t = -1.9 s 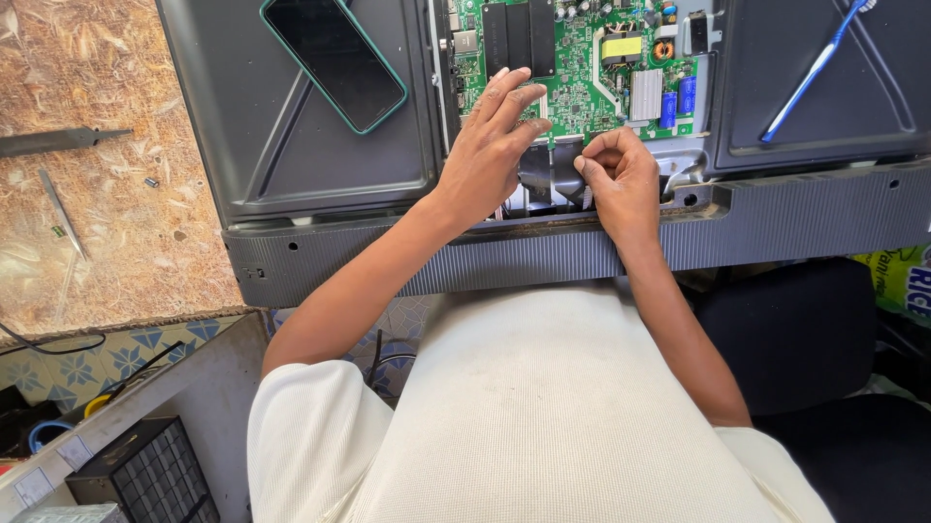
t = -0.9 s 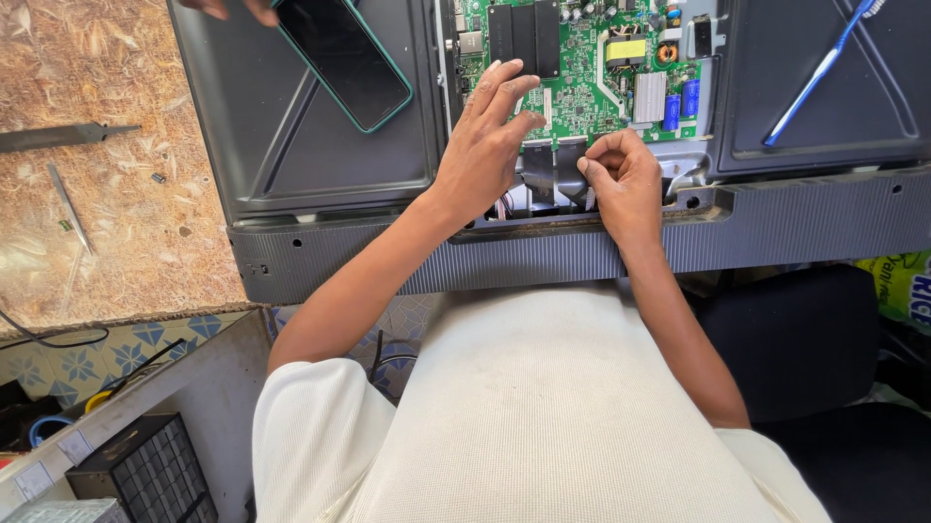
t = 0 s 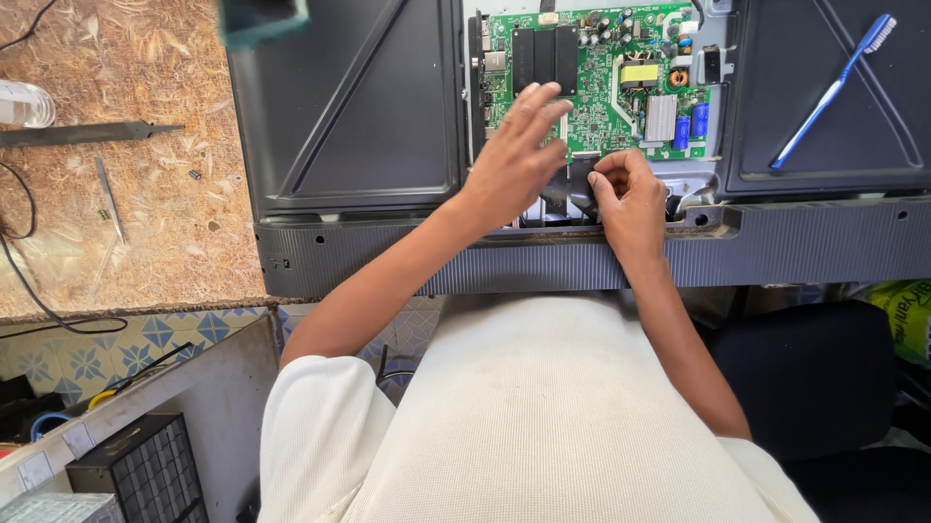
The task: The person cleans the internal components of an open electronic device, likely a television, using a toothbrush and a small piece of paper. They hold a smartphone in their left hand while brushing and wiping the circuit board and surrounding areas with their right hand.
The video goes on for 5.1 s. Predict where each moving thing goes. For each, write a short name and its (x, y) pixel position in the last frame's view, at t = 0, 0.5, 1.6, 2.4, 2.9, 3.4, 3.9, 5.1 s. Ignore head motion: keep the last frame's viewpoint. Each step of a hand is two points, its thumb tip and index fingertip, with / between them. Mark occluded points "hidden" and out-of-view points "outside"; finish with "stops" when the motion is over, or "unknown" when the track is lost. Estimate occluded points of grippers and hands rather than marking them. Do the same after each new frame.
blue and white toothbrush: (832, 92) (832, 92) (832, 92) (832, 92) (832, 92) (832, 92) (849, 63) (638, 170)
black flat ribbon cable: (582, 177) hidden (592, 192) (598, 176) (598, 177) (599, 194) (607, 195) (603, 204)
left hand: (565, 155)/(558, 156) (600, 153)/(589, 148) (582, 165)/(582, 155) (578, 195)/(570, 192) (578, 191)/(571, 189) (590, 189)/(596, 182) (602, 199)/(592, 196) (595, 212)/(586, 211)
right hand: (594, 176)/(597, 172) (594, 168)/(598, 168) (591, 190)/(599, 174) (604, 182)/(597, 192) (605, 185)/(600, 197) (611, 201)/(598, 206) (822, 107)/(842, 82) (659, 175)/(648, 168)

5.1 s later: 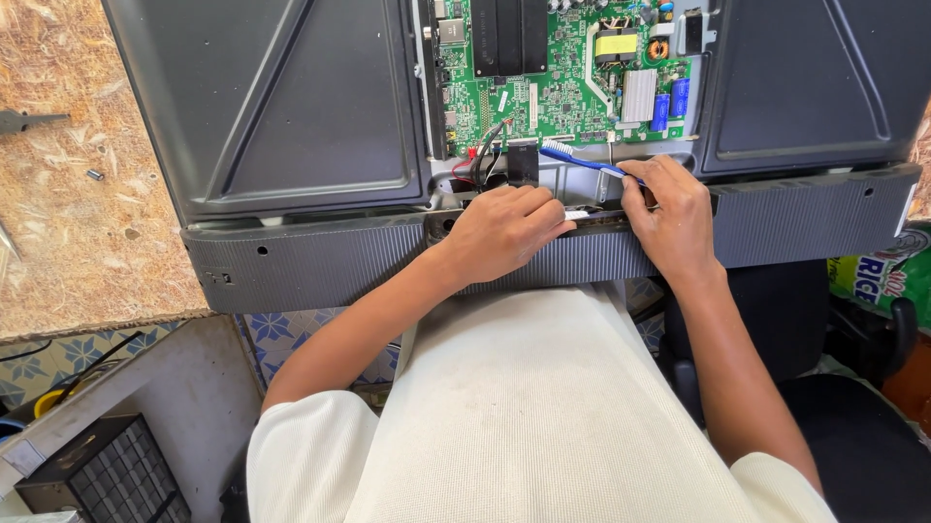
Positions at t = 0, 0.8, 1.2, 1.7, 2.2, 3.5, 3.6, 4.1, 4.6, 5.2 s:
blue and white toothbrush: (608, 170) (616, 171) (614, 176) (608, 142) (598, 131) (583, 116) (579, 111) (578, 103) stops
left hand: (565, 223)/(555, 222) (564, 224)/(555, 223) (563, 225)/(558, 224) (570, 226)/(540, 226) (563, 221)/(537, 221) (555, 218)/(536, 218) (550, 210)/(535, 218) (542, 205)/(536, 220) stops
right hand: (630, 174)/(619, 167) (643, 182)/(632, 177) (636, 187)/(627, 180) (640, 146)/(630, 133) (625, 123)/(624, 125) (635, 82)/(630, 116) (624, 76)/(624, 103) (615, 83)/(618, 90) (617, 87)/(608, 87) (641, 89)/(623, 109)

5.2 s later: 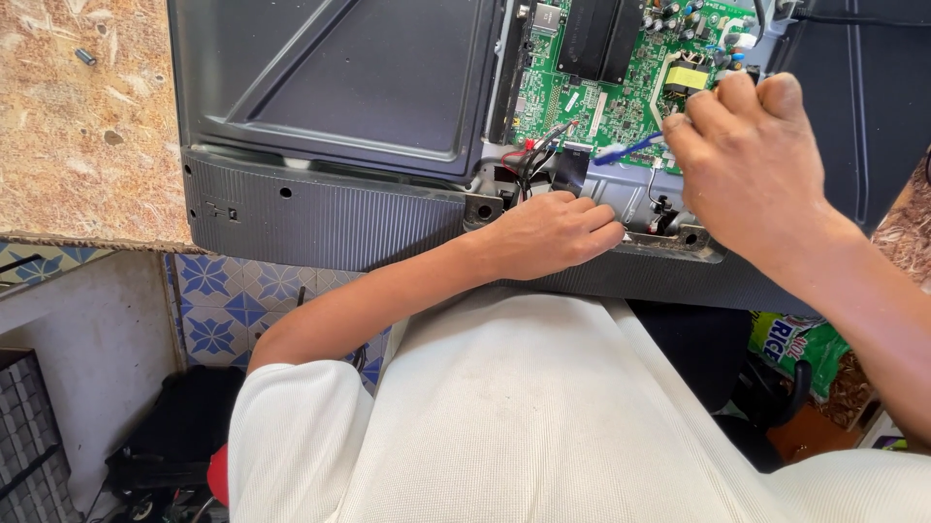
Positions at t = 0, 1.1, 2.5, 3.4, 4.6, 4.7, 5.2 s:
blue and white toothbrush: (658, 137) (662, 134) (662, 143) (754, 137) (672, 195) (669, 192) (677, 191)
left hand: (594, 223)/(589, 239) (598, 223)/(593, 236) (596, 220)/(590, 235) (600, 221)/(590, 230) (615, 243)/(590, 235) stops
right hand: (724, 139)/(702, 154) (721, 129)/(702, 147) (719, 141)/(689, 145) (804, 164)/(785, 129) (695, 208)/(695, 203) (691, 205)/(691, 201) (694, 206)/(697, 207)

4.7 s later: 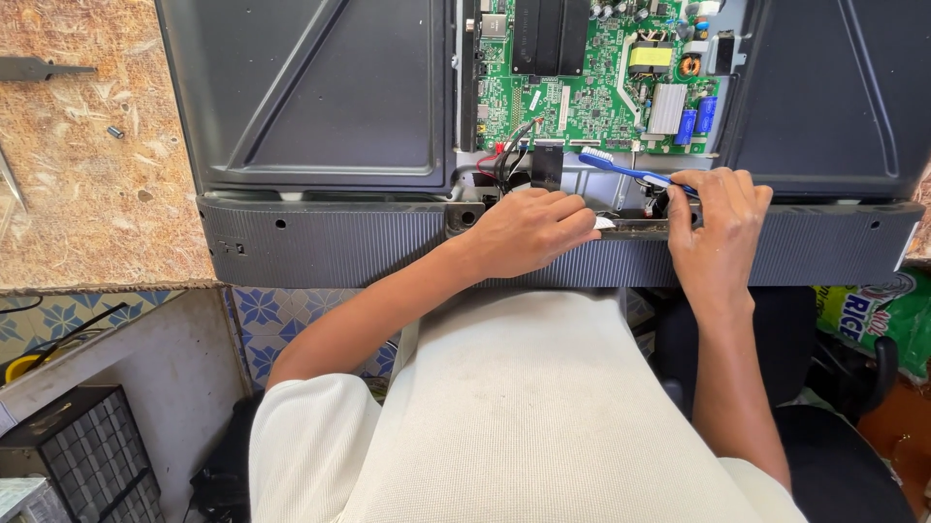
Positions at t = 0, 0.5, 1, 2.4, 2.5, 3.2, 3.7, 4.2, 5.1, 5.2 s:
blue and white toothbrush: (647, 176) (657, 173) (657, 170) (806, 111) (811, 114) (805, 135) stops
black flat ribbon cable: (602, 222) (601, 223) (600, 222) (603, 229) (602, 231) (586, 226) (583, 229) (591, 227) (587, 221) (582, 213)
left hand: (596, 235)/(570, 231) (591, 235)/(581, 231) (589, 234)/(579, 232) (578, 232)/(596, 227) (581, 234)/(595, 231) (578, 230)/(573, 231) (582, 232)/(565, 235) (586, 230)/(583, 230) (578, 220)/(568, 226) (581, 221)/(562, 224)
right hand: (677, 185)/(675, 181) (682, 185)/(684, 187) (684, 180)/(680, 182) (794, 156)/(819, 130) (814, 150)/(830, 130) (594, 236)/(590, 226) (600, 232)/(596, 228) (602, 228)/(598, 223) (594, 215)/(593, 205) (589, 216)/(585, 218)

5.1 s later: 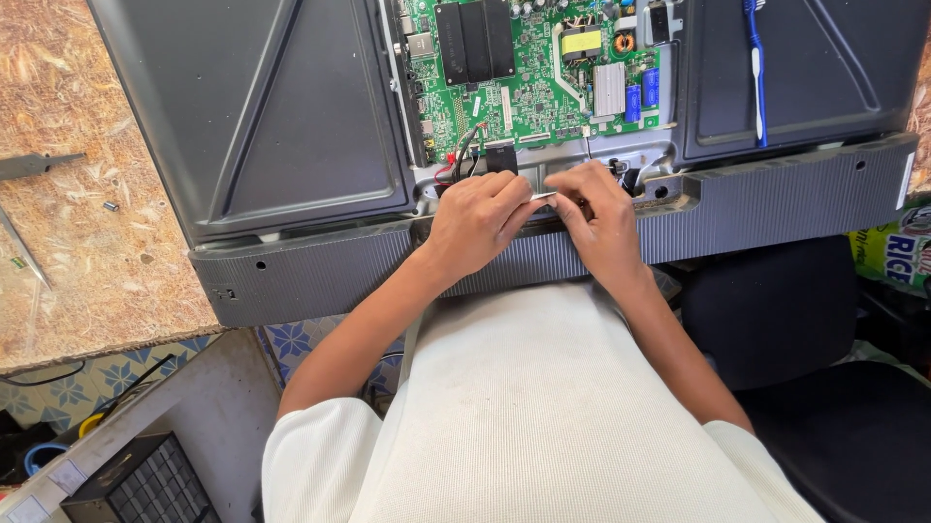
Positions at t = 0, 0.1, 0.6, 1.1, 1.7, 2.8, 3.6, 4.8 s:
black flat ribbon cable: (544, 198) (540, 191) (538, 173) stops
left hand: (534, 198)/(525, 206) (537, 199)/(518, 205) (522, 184)/(514, 185) (524, 190)/(525, 172) (524, 192)/(527, 168) (523, 190)/(526, 169) stops
right hand: (551, 191)/(549, 181) (550, 193)/(547, 196) (550, 173)/(552, 196) stops

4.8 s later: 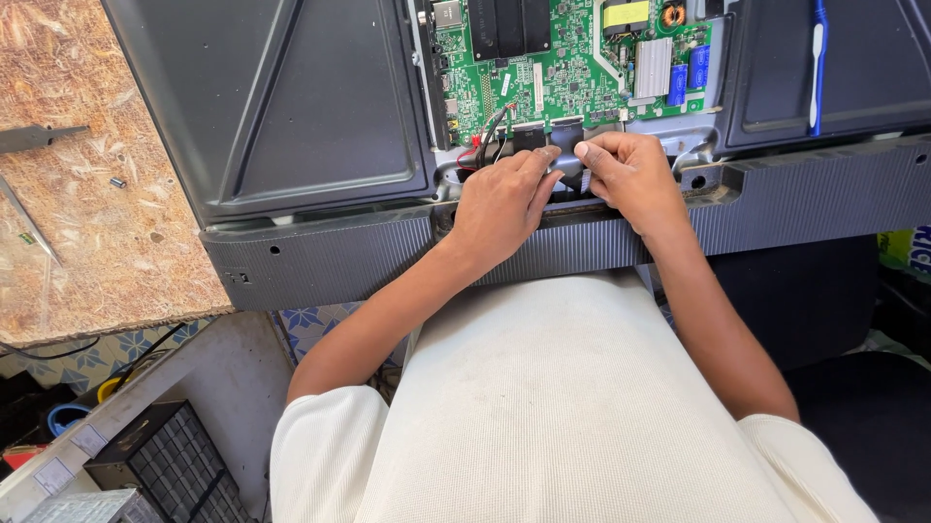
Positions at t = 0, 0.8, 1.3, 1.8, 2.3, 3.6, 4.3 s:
left hand: (554, 176)/(557, 153) (561, 169)/(564, 119) (564, 174)/(570, 120) (556, 170)/(571, 118) (560, 171)/(570, 122) (562, 170)/(570, 119) (541, 161)/(555, 115)

